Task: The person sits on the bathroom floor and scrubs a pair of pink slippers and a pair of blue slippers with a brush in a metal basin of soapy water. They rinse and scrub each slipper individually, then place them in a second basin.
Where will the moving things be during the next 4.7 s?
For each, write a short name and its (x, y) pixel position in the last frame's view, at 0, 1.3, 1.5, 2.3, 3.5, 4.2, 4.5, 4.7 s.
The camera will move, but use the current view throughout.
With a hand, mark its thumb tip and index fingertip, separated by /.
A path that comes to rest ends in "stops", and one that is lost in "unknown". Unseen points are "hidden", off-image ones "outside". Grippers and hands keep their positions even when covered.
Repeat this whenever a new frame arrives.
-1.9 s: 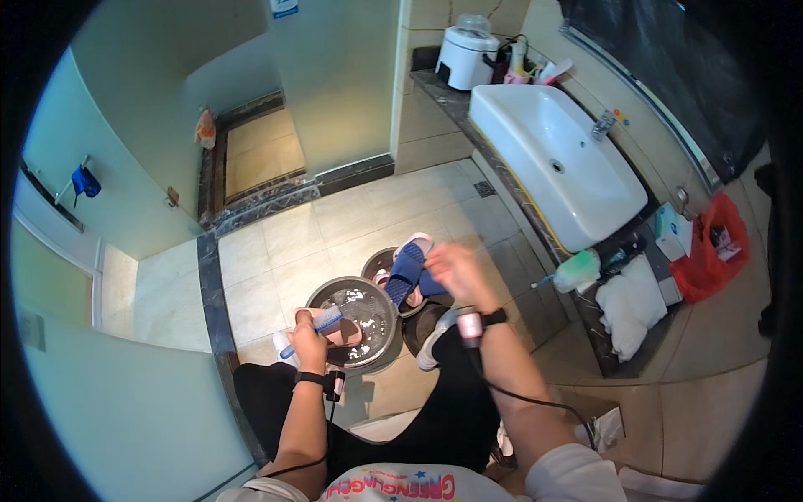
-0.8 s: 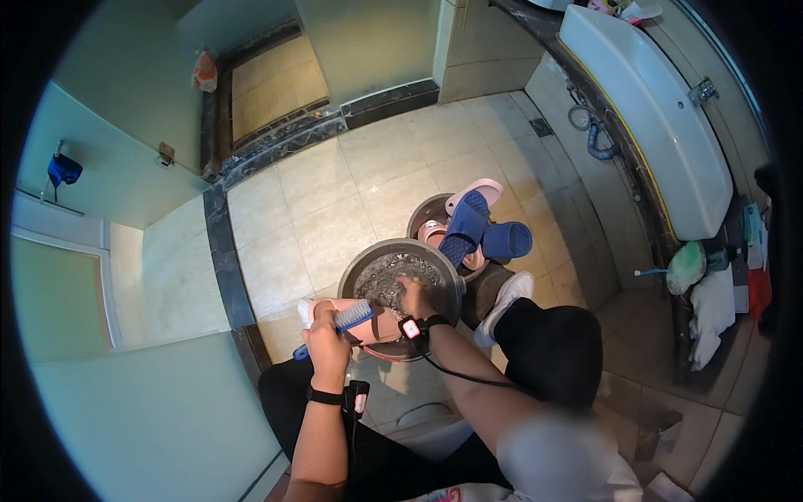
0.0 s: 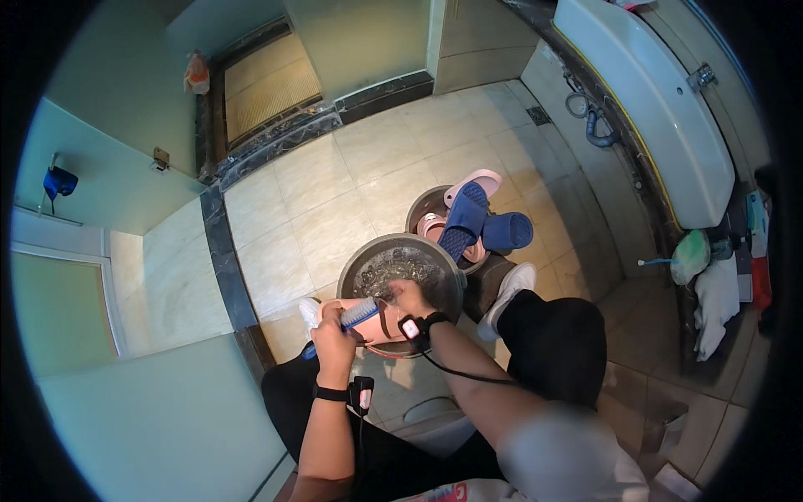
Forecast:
pink slipper: (370, 323) (375, 324) (367, 330) (357, 323) (379, 309) (385, 297) (369, 311) (363, 322)
blue scrub brush: (351, 318) (353, 322) (347, 327) (348, 324) (423, 282) (398, 286) (394, 290) (393, 299)
left hand: (346, 328)/(341, 311) (346, 332)/(344, 316) (342, 338)/(336, 324) (344, 330)/(334, 321) (359, 307)/(347, 297) (381, 314)/(378, 307) (361, 331)/(362, 316) (350, 336)/(353, 318)
right hand: (397, 294)/(387, 284) (406, 281)/(398, 270) (388, 292)/(379, 276) (409, 303)/(397, 290) (413, 297)/(432, 278) (408, 321)/(395, 286) (423, 312)/(392, 285) (415, 319)/(396, 279)

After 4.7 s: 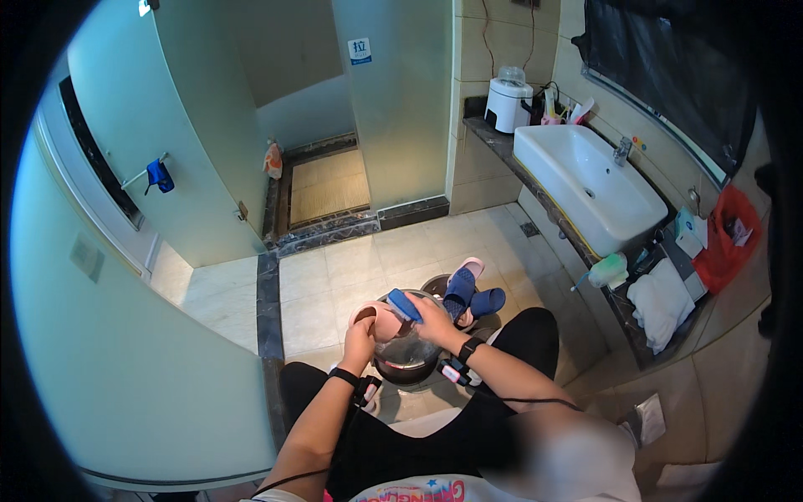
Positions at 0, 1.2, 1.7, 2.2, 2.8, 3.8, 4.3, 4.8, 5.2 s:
pink slipper: (383, 321) (407, 312) (421, 314) (392, 343) (390, 343) (396, 317) (394, 326) (397, 324) (388, 323)
blue scrub brush: (404, 306) (431, 302) (443, 310) (427, 331) (410, 330) (429, 288) (400, 295) (397, 304) (387, 299)
left hand: (372, 329)/(377, 318) (393, 347)/(394, 347) (402, 350)/(392, 341) (380, 358)/(376, 354) (374, 349)/(373, 341) (378, 346)/(368, 332) (401, 344)/(392, 327) (389, 343)/(389, 330) (393, 325)/(379, 304)
right hand: (415, 324)/(407, 292) (413, 316)/(435, 294) (427, 309)/(440, 301) (423, 342)/(421, 341) (415, 342)/(410, 328) (419, 301)/(432, 277) (402, 315)/(400, 283) (409, 322)/(395, 301) (396, 317)/(386, 294)

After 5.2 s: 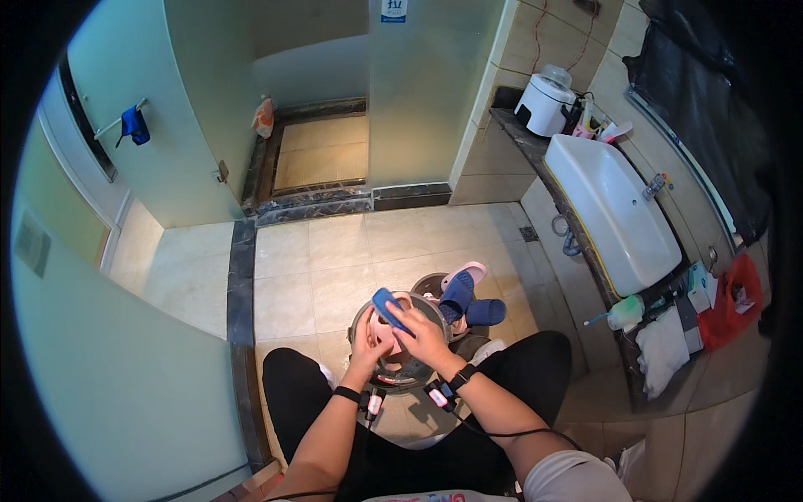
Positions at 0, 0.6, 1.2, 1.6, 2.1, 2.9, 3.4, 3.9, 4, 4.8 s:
pink slipper: (386, 335) (379, 343) (362, 341) (370, 333) (364, 334) (365, 331) (365, 338) (369, 329) (360, 334) (362, 329)
blue scrub brush: (390, 310) (376, 326) (419, 337) (395, 325) (387, 325) (400, 345) (382, 320) (404, 342) (397, 328) (412, 336)
left hand: (393, 340)/(377, 311) (376, 338)/(373, 329) (352, 341)/(337, 335) (356, 336)/(332, 321) (358, 339)/(331, 320) (351, 344)/(342, 321) (350, 348)/(353, 324) (346, 344)/(345, 323) (340, 348)/(340, 328) (336, 345)/(331, 326)
right hand: (398, 332)/(390, 305) (391, 346)/(378, 323) (412, 353)/(417, 346) (395, 343)/(399, 323) (389, 343)/(388, 324) (407, 355)/(404, 346) (388, 339)/(385, 322) (407, 350)/(402, 343) (399, 345)/(397, 333) (411, 351)/(413, 341)

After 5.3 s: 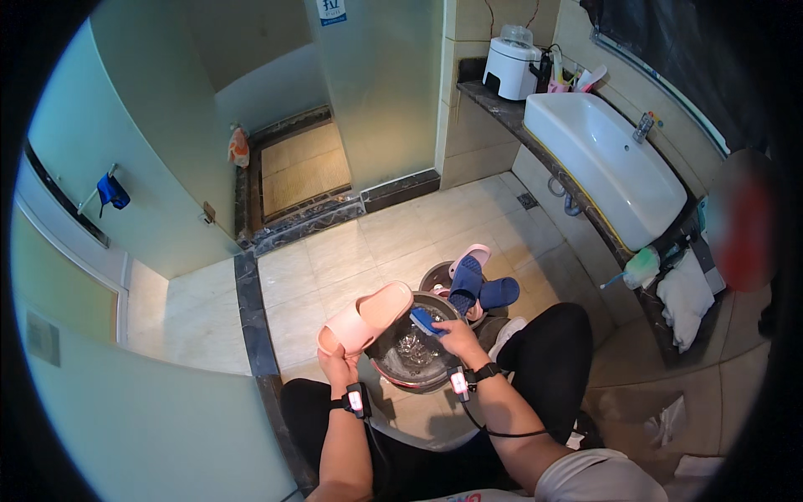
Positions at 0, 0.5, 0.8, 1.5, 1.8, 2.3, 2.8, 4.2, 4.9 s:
pink slipper: (364, 320) (352, 330) (364, 343) (383, 324) (371, 326) (376, 329) (401, 330) (390, 327) (396, 326)
blue scrub brush: (427, 323) (391, 329) (385, 345) (389, 324) (380, 344) (413, 358) (411, 325) (401, 345) (406, 329)
left hand: (342, 344)/(328, 330) (328, 337)/(322, 325) (329, 327)/(340, 316) (370, 338)/(390, 332) (352, 337)/(374, 332) (356, 339)/(380, 335) (383, 337)/(404, 333) (368, 333)/(390, 332) (386, 348)/(391, 336)
right hand: (443, 337)/(434, 322) (418, 343)/(399, 331) (390, 354)/(375, 341) (405, 351)/(396, 326) (400, 363)/(386, 345) (426, 366)/(419, 363) (418, 352)/(416, 329) (415, 366)/(410, 352) (405, 336)/(402, 320)

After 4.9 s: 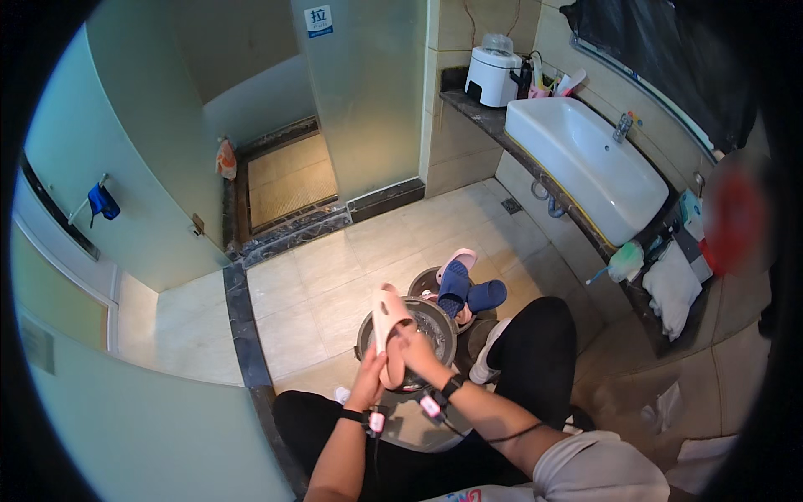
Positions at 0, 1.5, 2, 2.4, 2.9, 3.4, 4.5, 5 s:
pink slipper: (390, 329) (358, 327) (380, 330) (376, 332) (369, 336) (360, 329) (352, 330) (381, 338)
blue scrub brush: (400, 331) (407, 362) (384, 324) (383, 340) (421, 351) (391, 332) (395, 335) (396, 313)
left hand: (382, 350)/(386, 339) (353, 337)/(356, 333) (388, 349)/(386, 346) (381, 354)/(378, 348) (360, 344)/(360, 346) (352, 339)/(353, 336) (348, 344)/(346, 338) (370, 354)/(369, 344)
right hand: (400, 338)/(396, 322) (424, 364)/(420, 361) (394, 347)/(384, 343) (392, 348)/(388, 351) (422, 362)/(422, 359) (412, 354)/(401, 340) (412, 355)/(404, 341) (405, 336)/(397, 318)

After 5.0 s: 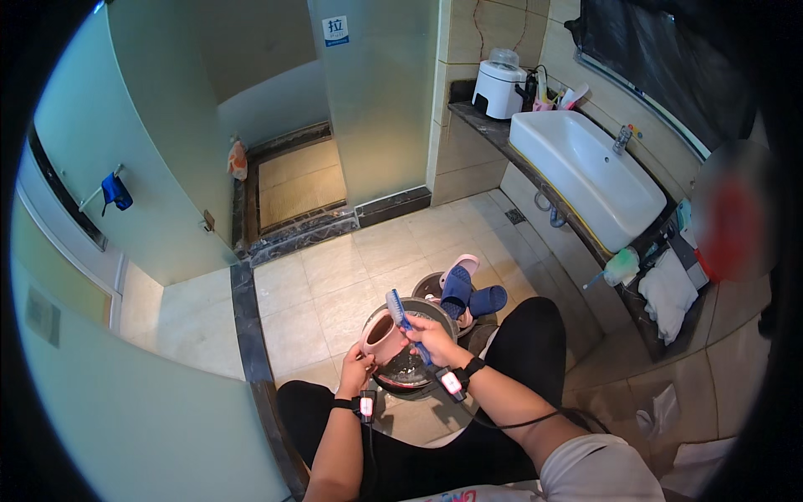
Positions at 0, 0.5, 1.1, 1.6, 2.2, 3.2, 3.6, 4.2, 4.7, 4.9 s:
pink slipper: (384, 336) (383, 349) (383, 357) (380, 350) (388, 344) (394, 343) (375, 350) (384, 340) (404, 334) (407, 338)
blue scrub brush: (399, 312) (404, 328) (414, 335) (414, 349) (402, 334) (381, 342) (403, 342) (392, 349) (432, 357) (432, 360)
left hand: (373, 352)/(371, 343) (372, 354)/(376, 344) (364, 360)/(372, 354) (373, 364)/(357, 348) (370, 353)/(363, 338) (366, 352)/(362, 343) (357, 355)/(354, 345) (368, 348)/(361, 340) (407, 363)/(411, 349) (410, 365)/(408, 351)
right hand: (406, 335)/(400, 317) (413, 348)/(407, 333) (403, 347)/(406, 338) (419, 361)/(413, 349) (403, 354)/(402, 338) (393, 362)/(391, 344) (406, 357)/(408, 344) (397, 371)/(398, 353) (417, 325)/(419, 334) (413, 334)/(418, 340)

